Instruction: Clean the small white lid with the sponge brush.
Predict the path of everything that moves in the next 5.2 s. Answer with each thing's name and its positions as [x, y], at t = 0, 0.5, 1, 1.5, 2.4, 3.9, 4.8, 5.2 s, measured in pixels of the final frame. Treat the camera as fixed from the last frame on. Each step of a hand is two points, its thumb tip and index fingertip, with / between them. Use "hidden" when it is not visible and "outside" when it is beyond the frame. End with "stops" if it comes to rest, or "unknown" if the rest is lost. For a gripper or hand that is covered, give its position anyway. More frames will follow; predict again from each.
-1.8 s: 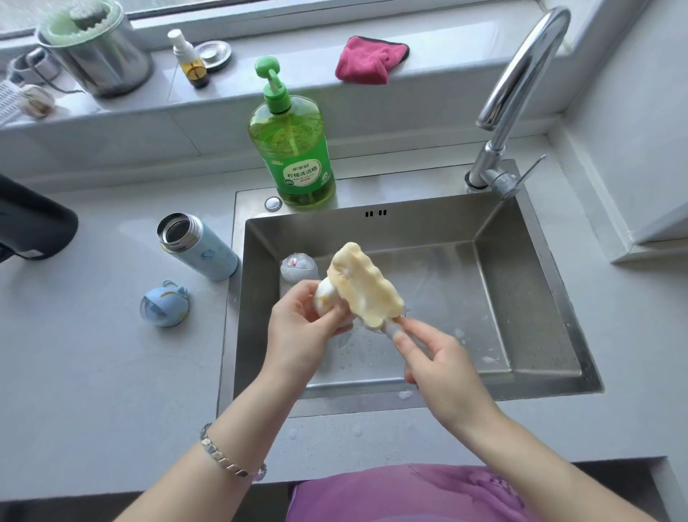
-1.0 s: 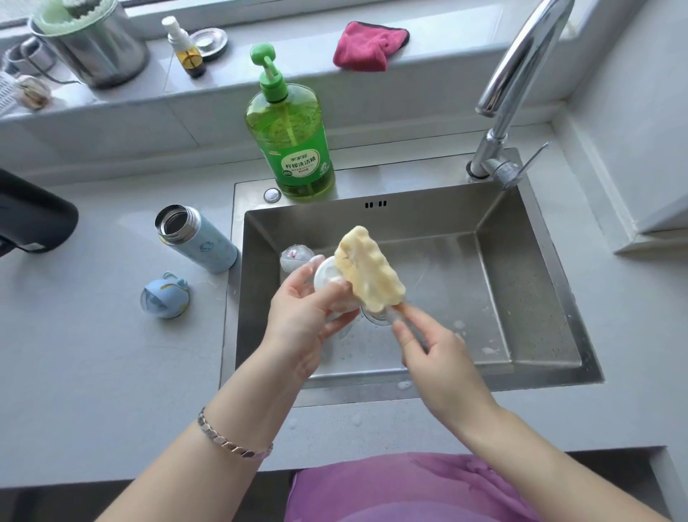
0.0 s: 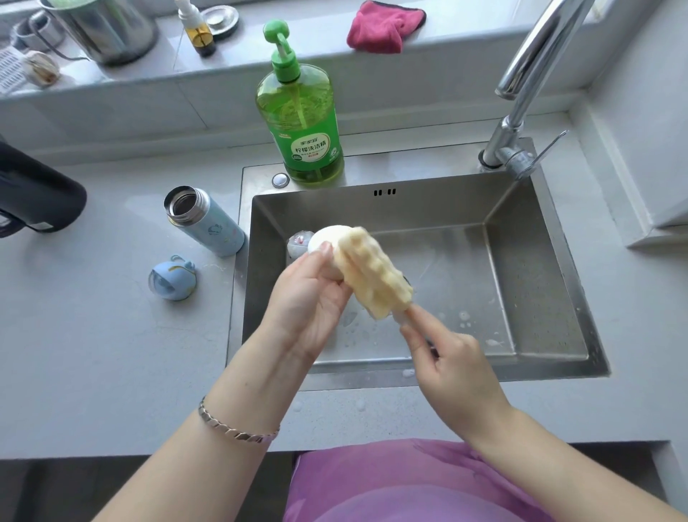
yellow sponge brush with blue handle: [377, 281] [405, 270] [398, 273] [435, 287] [395, 286] [391, 284] [381, 276] [435, 289]
small white lid: [328, 245] [346, 246] [349, 268] [327, 285] [356, 287] [345, 282] [343, 289] [280, 269]
left hand: [330, 244]/[358, 238] [343, 243]/[362, 234] [361, 270]/[367, 244] [361, 314]/[336, 259] [342, 264]/[362, 247] [330, 253]/[359, 248] [331, 257]/[361, 245] [298, 269]/[288, 261]
right hand: [403, 325]/[387, 291] [423, 315]/[407, 287] [424, 313]/[407, 284] [453, 320]/[439, 306] [423, 326]/[404, 301] [423, 317]/[401, 303] [410, 311]/[389, 297] [452, 313]/[442, 302]

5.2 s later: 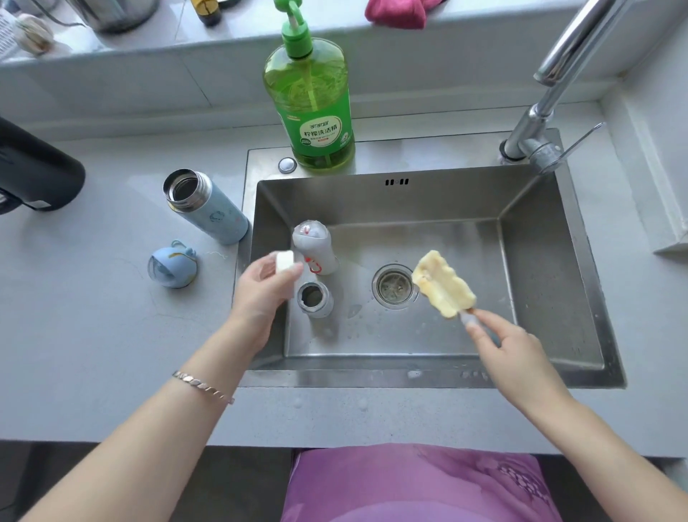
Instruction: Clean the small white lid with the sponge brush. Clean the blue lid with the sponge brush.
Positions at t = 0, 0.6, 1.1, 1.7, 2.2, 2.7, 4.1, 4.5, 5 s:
yellow sponge brush with blue handle: [448, 291] [386, 263] [364, 256] [351, 267] [378, 276] [418, 254] [415, 269] [398, 291] [400, 273]
small white lid: [285, 264] [312, 292] [302, 291] stops
blue domed lid with loop: [173, 265] [173, 265] [173, 265] [208, 269] [327, 278] [341, 281] [364, 300] [353, 302] [373, 311]
left hand: [303, 263]/[293, 254] [322, 306]/[306, 276] [248, 277]/[229, 246] [232, 274]/[197, 258] [326, 254]/[338, 262] [326, 250]/[354, 257] [382, 321]/[364, 266] [383, 329]/[364, 273] [398, 342]/[381, 278]
right hand: [465, 318]/[454, 305] [401, 277]/[396, 274] [382, 273]/[376, 269] [369, 286]/[359, 287] [403, 315]/[378, 303] [437, 303]/[413, 285] [434, 305]/[416, 291] [425, 334]/[401, 317] [424, 317]/[404, 303]

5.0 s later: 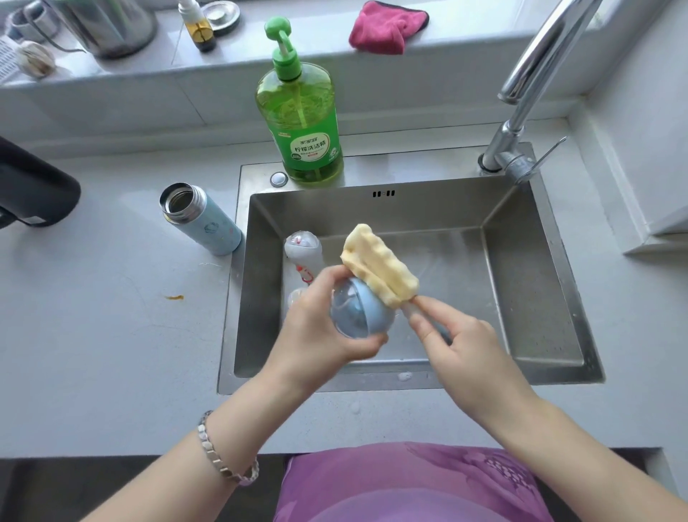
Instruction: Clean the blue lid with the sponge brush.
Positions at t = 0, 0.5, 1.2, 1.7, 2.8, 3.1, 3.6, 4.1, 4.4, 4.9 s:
yellow sponge brush with blue handle: [385, 273] [378, 291] [352, 298] [367, 295] [383, 280] [394, 291] [403, 262] [372, 306] [369, 310] [388, 297]
blue domed lid with loop: [361, 309] [334, 303] [320, 311] [318, 292] [330, 290] [343, 300] [365, 307] [344, 323] [332, 306] [329, 299]
left hand: [385, 339]/[367, 278] [369, 333]/[345, 267] [371, 328]/[352, 275] [363, 324]/[333, 278] [361, 321]/[332, 278] [363, 336]/[351, 285] [396, 347]/[348, 251] [367, 349]/[358, 281] [361, 339]/[345, 268] [356, 331]/[334, 267]
right hand: [408, 313]/[389, 301] [406, 326]/[385, 319] [384, 335]/[363, 321] [396, 336]/[370, 322] [405, 319]/[384, 300] [410, 322]/[395, 303] [383, 308]/[385, 300] [412, 333]/[397, 338] [406, 342]/[392, 346] [433, 318]/[408, 298]

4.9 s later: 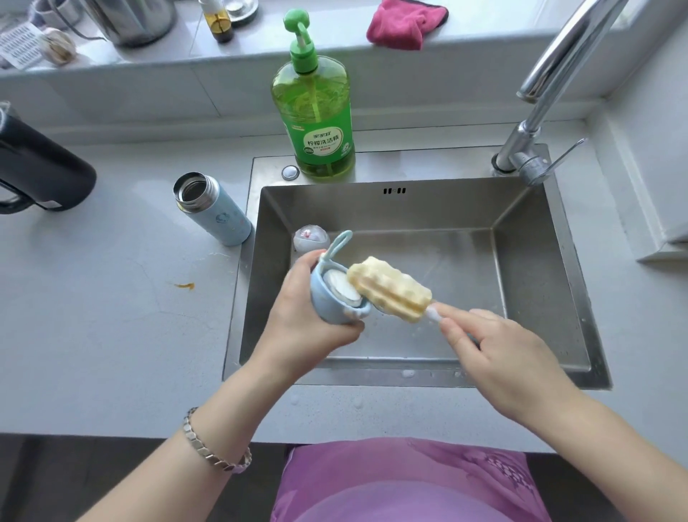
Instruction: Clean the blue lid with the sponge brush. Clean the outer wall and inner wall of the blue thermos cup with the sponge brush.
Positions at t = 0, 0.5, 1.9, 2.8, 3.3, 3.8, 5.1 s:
yellow sponge brush with blue handle: [397, 293] [383, 295] [414, 299] [454, 282] [432, 282] [365, 248] [400, 282]
blue domed lid with loop: [338, 292] [355, 313] [336, 301] [364, 308] [355, 329] [348, 338] [348, 338]
blue thermos cup: [214, 210] [214, 210] [214, 210] [214, 210] [214, 210] [214, 210] [389, 287]
left hand: [363, 325]/[344, 260] [377, 341]/[367, 269] [380, 333]/[345, 276] [381, 323]/[366, 295] [350, 333]/[356, 311] [249, 229]/[248, 208] [363, 284]/[380, 279]
right hand: [441, 315]/[416, 294] [432, 333]/[410, 309] [448, 334]/[434, 313] [478, 312]/[465, 300] [452, 305]/[440, 297] [393, 275]/[381, 262] [428, 322]/[406, 293]

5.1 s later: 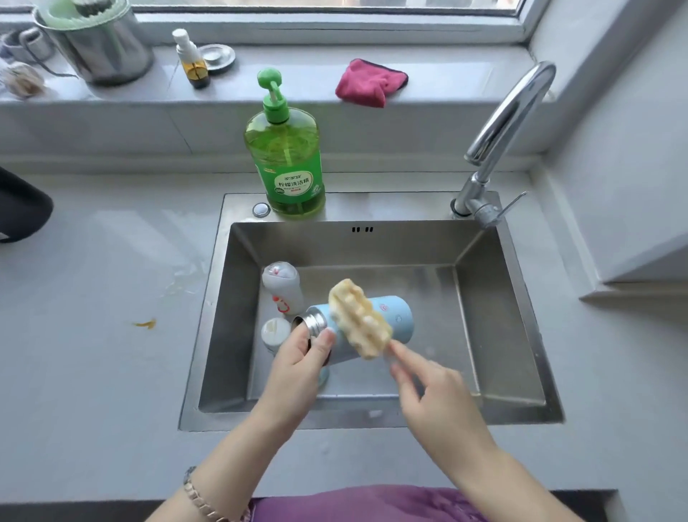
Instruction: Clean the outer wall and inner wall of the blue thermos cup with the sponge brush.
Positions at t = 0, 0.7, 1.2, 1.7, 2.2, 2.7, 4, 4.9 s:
yellow sponge brush with blue handle: [364, 325] [384, 315] [356, 316] [339, 329] [372, 314] [412, 303] [440, 290] [381, 312]
blue thermos cup: [355, 328] [344, 335] [340, 334] [353, 299] [338, 311] [375, 342] [371, 336] [345, 316]
left hand: [328, 327]/[345, 323] [331, 351]/[332, 344] [331, 343]/[320, 353] [295, 301]/[320, 308] [300, 303]/[323, 312] [333, 313]/[344, 338] [333, 333]/[342, 340] [307, 310]/[319, 319]
right hand: [391, 365]/[370, 337] [413, 347]/[397, 326] [392, 347]/[372, 328] [368, 370]/[348, 335] [398, 354]/[380, 322] [413, 334]/[397, 335] [446, 308]/[431, 328] [412, 347]/[398, 335]

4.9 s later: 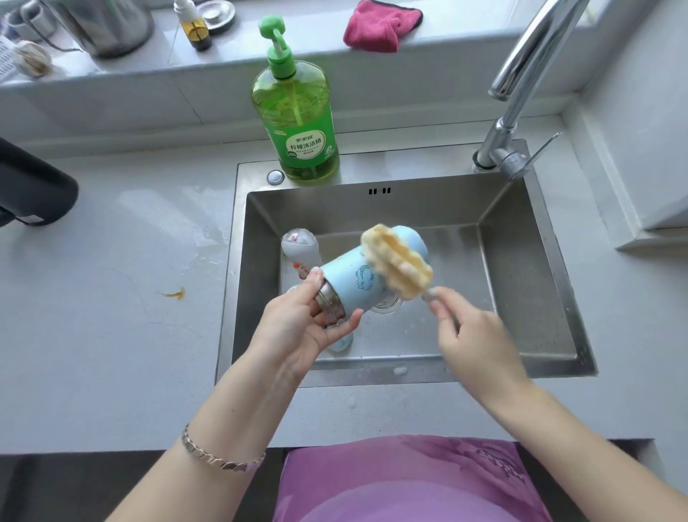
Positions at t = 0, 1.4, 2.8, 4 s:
yellow sponge brush with blue handle: [402, 267] [419, 264] [442, 244] [395, 289]
blue thermos cup: [365, 274] [358, 259] [390, 305] [338, 277]
left hand: [326, 267]/[339, 276] [314, 272]/[330, 276] [398, 346]/[356, 271] [357, 317]/[340, 240]
right hand: [435, 300]/[420, 289] [434, 304]/[420, 300] [401, 299]/[413, 283] [425, 318]/[429, 346]

